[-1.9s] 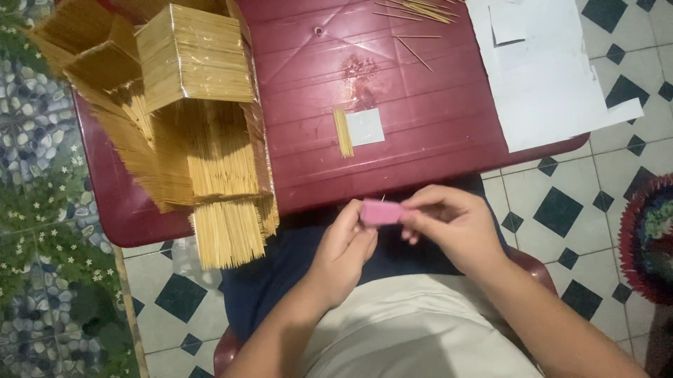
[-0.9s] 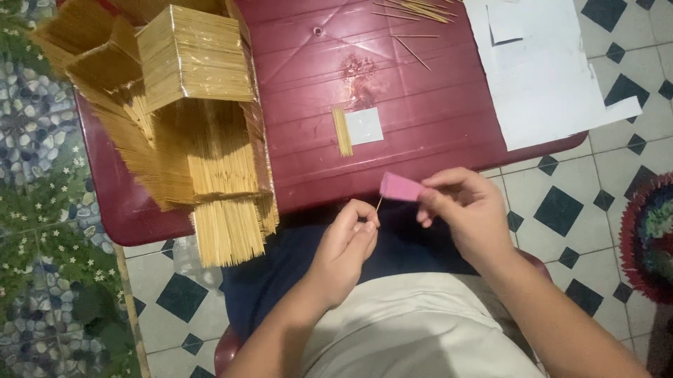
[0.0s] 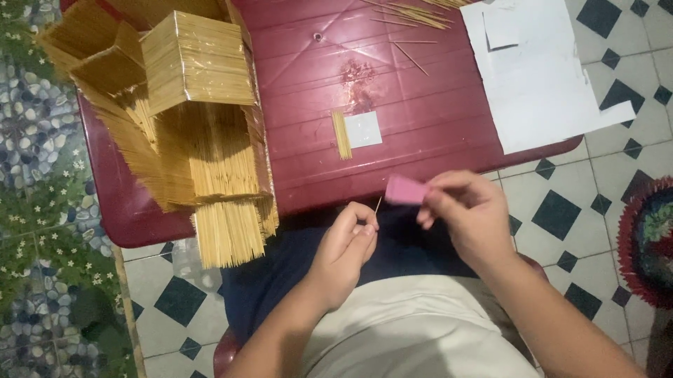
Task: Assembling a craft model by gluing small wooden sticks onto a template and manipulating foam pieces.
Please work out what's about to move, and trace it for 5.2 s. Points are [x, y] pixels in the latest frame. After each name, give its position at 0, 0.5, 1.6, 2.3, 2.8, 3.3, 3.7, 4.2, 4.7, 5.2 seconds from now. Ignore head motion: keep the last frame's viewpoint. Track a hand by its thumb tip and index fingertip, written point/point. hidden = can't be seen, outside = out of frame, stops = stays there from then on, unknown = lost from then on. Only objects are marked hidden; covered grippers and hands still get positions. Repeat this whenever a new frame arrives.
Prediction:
pink foam wedge: [410, 192] [407, 189] [390, 202] [402, 192] [393, 197] [379, 223] [401, 195] [396, 195] [392, 214] [400, 202]
right hand: [426, 194]/[427, 185] [423, 192]/[424, 184] [405, 205]/[404, 189] [422, 193]/[420, 180] [411, 195]/[409, 183] [397, 220]/[401, 214] [419, 193]/[427, 191] [418, 195]/[422, 189] [410, 209]/[417, 182] [420, 197]/[428, 192]

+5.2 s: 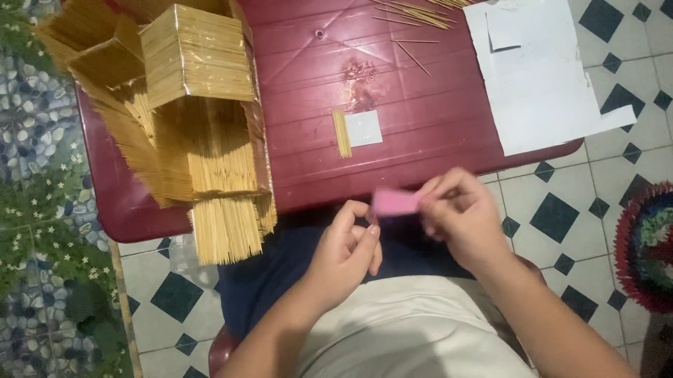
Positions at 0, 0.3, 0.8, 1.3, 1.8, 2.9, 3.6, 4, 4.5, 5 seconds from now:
pink foam wedge: [399, 203] [404, 198] [404, 190] [388, 210] [395, 214] [407, 195] [384, 215] [420, 172] [420, 162] [402, 142]
left hand: [374, 230]/[382, 223] [373, 229]/[381, 225] [370, 225]/[384, 223] [370, 231]/[385, 232] [369, 229]/[381, 231] [370, 224]/[381, 230] [373, 228]/[382, 226] [372, 225]/[380, 227] [365, 216]/[374, 221] [372, 226]/[378, 227]
right hand: [419, 198]/[427, 193] [423, 194]/[433, 193] [424, 190]/[435, 182] [408, 206]/[419, 197] [414, 205]/[424, 203] [427, 191]/[432, 189] [403, 211]/[409, 201] [442, 180]/[453, 162] [421, 183]/[442, 170] [376, 239]/[378, 194]

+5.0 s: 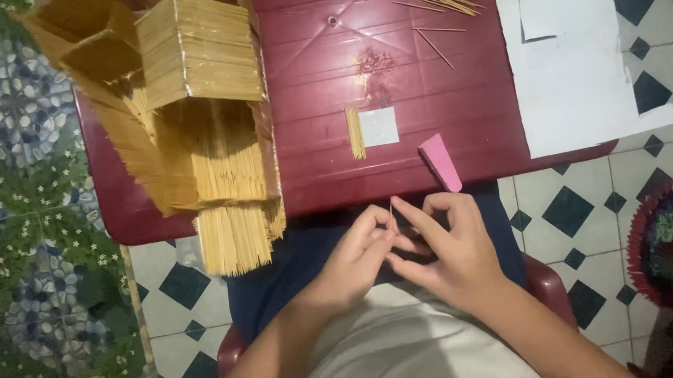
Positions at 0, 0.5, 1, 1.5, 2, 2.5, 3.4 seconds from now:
wooden toothpick: [391, 222] [391, 219] [389, 225] [384, 149] [362, 130] [359, 129] [357, 127]
left hand: [388, 233]/[394, 234] [392, 231]/[391, 241] [388, 234]/[384, 244] [379, 238]/[388, 236] [348, 162]/[355, 144] [335, 160]/[345, 137] [339, 158]/[347, 136]
right hand: [391, 246]/[396, 201] [396, 251]/[400, 201] [390, 250]/[398, 202] [387, 183]/[393, 111] [371, 155]/[359, 100] [371, 153]/[356, 102] [365, 154]/[356, 102]

